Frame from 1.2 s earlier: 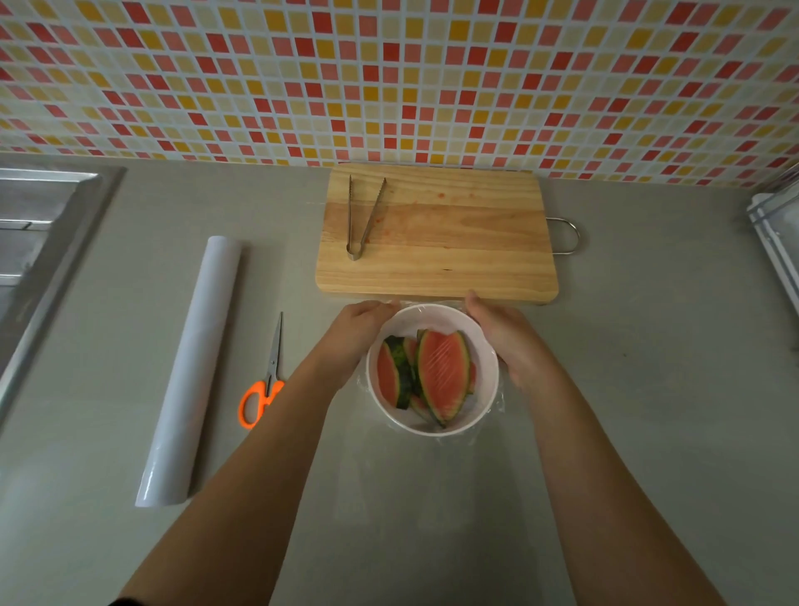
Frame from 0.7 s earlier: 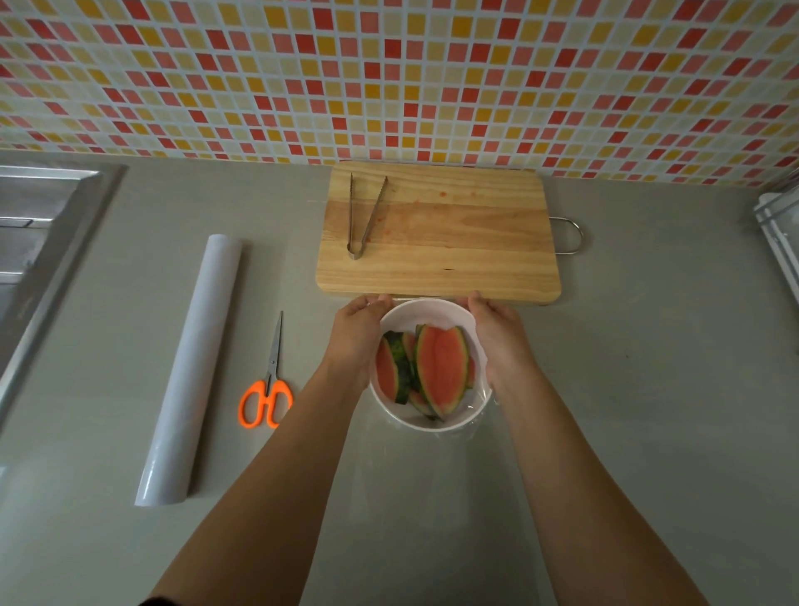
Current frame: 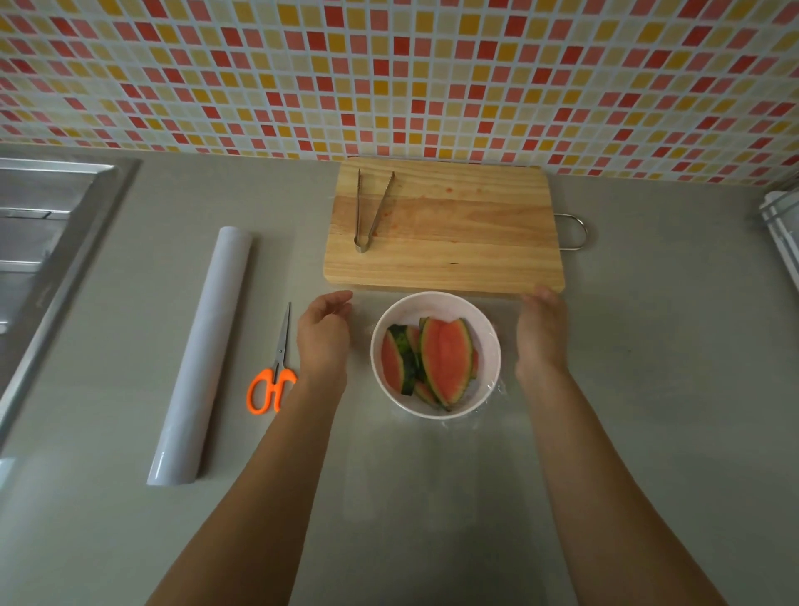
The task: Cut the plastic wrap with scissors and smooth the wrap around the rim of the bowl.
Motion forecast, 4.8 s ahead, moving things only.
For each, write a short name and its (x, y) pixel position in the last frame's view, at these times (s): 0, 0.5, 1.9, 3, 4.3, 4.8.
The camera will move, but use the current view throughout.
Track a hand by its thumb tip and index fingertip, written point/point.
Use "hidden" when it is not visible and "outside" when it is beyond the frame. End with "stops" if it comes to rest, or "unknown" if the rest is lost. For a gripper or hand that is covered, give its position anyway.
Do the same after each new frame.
left hand: (344, 328)/(356, 296) (354, 313)/(405, 306) (403, 296)/(406, 309) (429, 298)/(434, 309) (390, 292)/(423, 297) (394, 289)/(422, 318)
right hand: (524, 301)/(523, 275) (511, 307)/(468, 292) (465, 312)/(463, 324) (459, 309)/(456, 319) (484, 290)/(440, 287) (483, 277)/(449, 322)

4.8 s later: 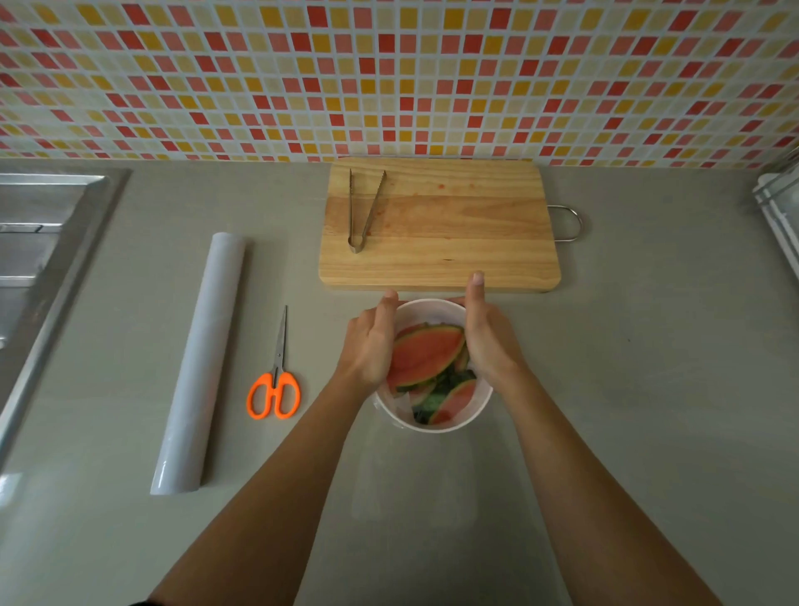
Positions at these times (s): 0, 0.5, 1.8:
white bowl of watermelon slices covered in plastic wrap: (432, 365) (430, 363) (423, 341)
left hand: (390, 288)/(419, 316) (369, 369)/(367, 341) (325, 308)/(378, 307)
right hand: (478, 272)/(447, 318) (460, 262)/(414, 289) (474, 327)/(458, 319)

